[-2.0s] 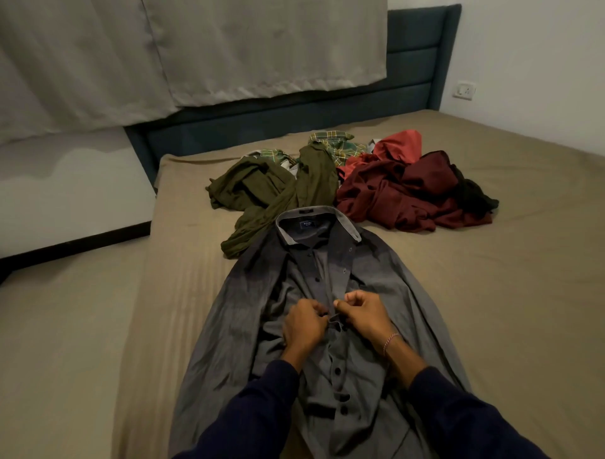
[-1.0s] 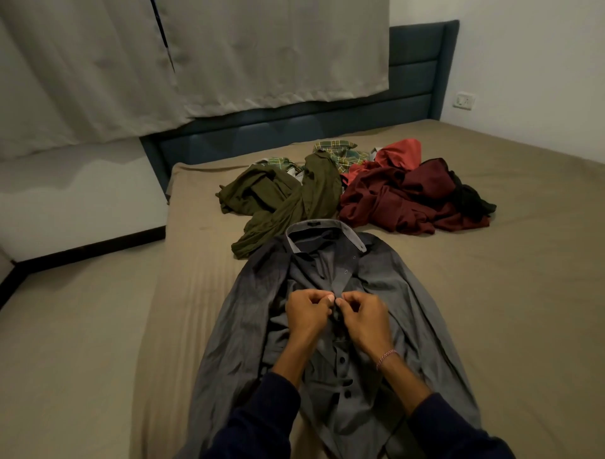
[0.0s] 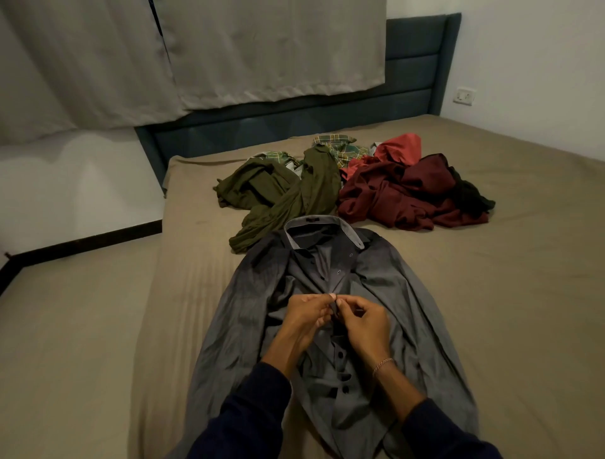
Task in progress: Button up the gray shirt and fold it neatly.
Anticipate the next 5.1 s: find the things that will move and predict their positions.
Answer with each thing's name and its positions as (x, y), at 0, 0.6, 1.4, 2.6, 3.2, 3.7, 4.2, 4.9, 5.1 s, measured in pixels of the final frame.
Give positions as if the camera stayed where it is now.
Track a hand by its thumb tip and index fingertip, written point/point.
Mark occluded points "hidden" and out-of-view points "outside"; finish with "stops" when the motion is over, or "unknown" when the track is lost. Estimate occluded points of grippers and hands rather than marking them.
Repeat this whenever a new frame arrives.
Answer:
gray button-up shirt: (336, 355) (335, 355) (335, 355) (334, 353) (334, 338) (333, 339) (335, 348) (333, 361) (326, 364)
left hand: (334, 298)/(337, 303) (329, 302)/(329, 299) (329, 303)/(329, 300) (335, 311)/(321, 306) (322, 290)/(311, 295) (321, 266)/(326, 271) (327, 270)/(330, 271) (339, 279)/(336, 288) (333, 284)/(334, 289)
right hand: (338, 300)/(335, 298) (338, 298)/(332, 311) (335, 305)/(334, 301) (339, 294)/(338, 307) (339, 284)/(341, 291) (342, 265)/(343, 276) (338, 269)/(342, 279) (336, 298)/(332, 299) (331, 309)/(329, 298)

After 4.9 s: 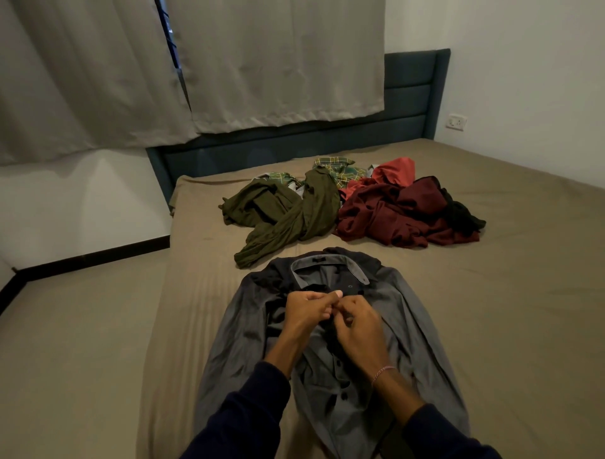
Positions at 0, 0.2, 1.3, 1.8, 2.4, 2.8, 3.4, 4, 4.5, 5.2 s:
gray button-up shirt: (333, 369) (326, 372) (333, 368) (331, 367) (334, 362) (336, 355) (337, 352) (332, 345) (333, 355) (331, 354)
left hand: (338, 292)/(335, 301) (332, 297)/(333, 301) (333, 296)/(326, 304) (326, 302)/(331, 318) (321, 296)/(318, 313) (334, 307)/(327, 313) (330, 307)/(330, 308) (327, 256)/(328, 261) (334, 273)/(334, 277) (325, 281)/(329, 289)
right hand: (335, 310)/(331, 310) (330, 320)/(329, 310) (335, 306)/(332, 308) (337, 299)/(330, 311) (355, 301)/(353, 314) (367, 289)/(373, 288) (351, 293)/(351, 308) (336, 260)/(333, 264) (341, 269)/(342, 273) (334, 285)/(333, 285)

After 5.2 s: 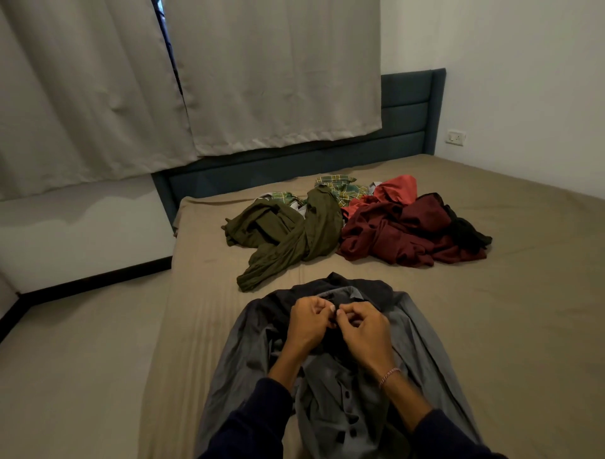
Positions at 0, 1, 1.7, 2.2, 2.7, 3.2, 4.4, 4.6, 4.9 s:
gray button-up shirt: (338, 386) (340, 389) (342, 387) (346, 386) (346, 380) (349, 389) (350, 397) stops
left hand: (330, 306)/(334, 315) (332, 311)/(339, 317) (322, 321)/(326, 319) (329, 311)/(326, 308) (330, 273)/(319, 273) (334, 291)/(333, 291) (334, 297)/(327, 308) (339, 315)/(336, 310) (337, 310)/(338, 311)
right hand: (339, 311)/(338, 311) (336, 324)/(340, 316) (368, 311)/(365, 305) (377, 301)/(362, 293) (343, 284)/(344, 281) (344, 292)/(345, 290) (338, 303)/(339, 296) (341, 307)/(340, 301) (343, 317)/(346, 309)

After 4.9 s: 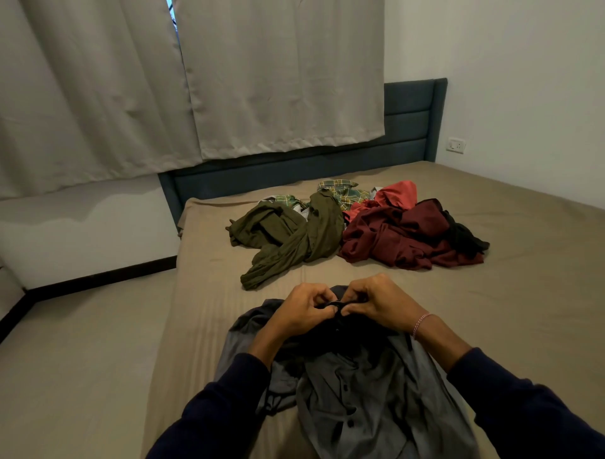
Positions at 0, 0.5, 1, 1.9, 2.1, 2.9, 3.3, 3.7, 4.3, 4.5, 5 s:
gray button-up shirt: (348, 388) (348, 390) (348, 389) (347, 388) (347, 389) (345, 391) (343, 379) (346, 409) (347, 384) (339, 352) (326, 257)
left hand: (337, 306)/(338, 306) (337, 307)/(339, 305) (340, 324)/(341, 316) (343, 334)/(343, 324) (344, 331)/(343, 323) (318, 325)/(310, 330) (321, 280)/(311, 275) (294, 352)/(297, 330) (277, 306)/(288, 299) (270, 250)/(278, 250) (225, 133)/(223, 127)
right hand: (343, 313)/(345, 305) (347, 316)/(351, 310) (348, 328)/(348, 324) (350, 332)/(347, 328) (348, 330)/(345, 321) (369, 329)/(362, 322) (352, 284)/(365, 279) (376, 363)/(359, 308) (376, 299)/(365, 299) (373, 245)/(373, 242) (443, 114)/(444, 108)

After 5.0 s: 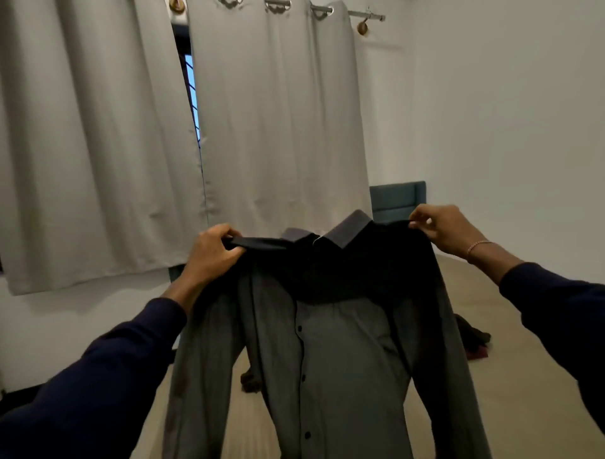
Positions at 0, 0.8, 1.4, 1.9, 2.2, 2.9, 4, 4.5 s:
gray button-up shirt: (326, 355) (321, 339) (319, 295) (322, 287) (328, 285) (348, 270) (338, 290) (338, 305)
left hand: (240, 247)/(239, 242) (221, 234)/(214, 223) (233, 186)/(240, 188) (216, 163)/(198, 182) (203, 148)/(199, 168) (222, 140)/(222, 151) (206, 158)/(198, 171) (206, 169)/(208, 182)
right hand: (413, 229)/(413, 224) (394, 201)/(400, 195) (408, 174)/(406, 168) (417, 142)/(425, 141) (417, 146)/(432, 143) (475, 95)/(466, 109) (456, 124)/(456, 134) (428, 183)/(423, 193)

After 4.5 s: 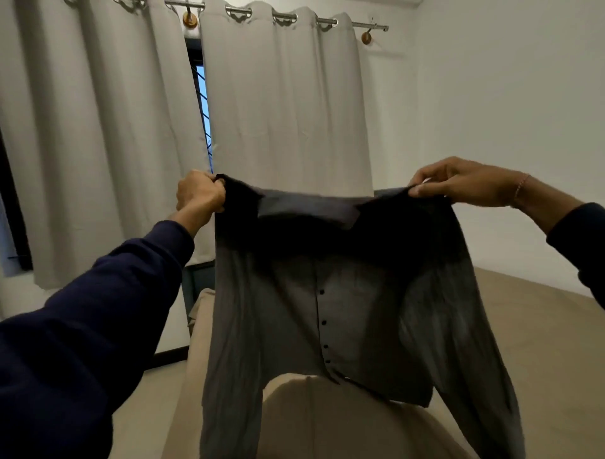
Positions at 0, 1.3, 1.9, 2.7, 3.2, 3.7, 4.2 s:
gray button-up shirt: (336, 298) (357, 317) (335, 273) (323, 275) (304, 315) (305, 392) (313, 409)
left hand: (221, 179)/(222, 190) (326, 380)/(327, 380) (181, 166)/(187, 173) (105, 152)/(112, 160) (150, 228)/(154, 228) (232, 327)/(232, 326) (247, 358)/(248, 357)
right hand: (413, 191)/(410, 200) (338, 156)/(359, 163) (407, 127)/(413, 141) (493, 91)/(478, 112) (403, 171)/(399, 181) (357, 306)/(356, 306) (352, 343)/(350, 341)

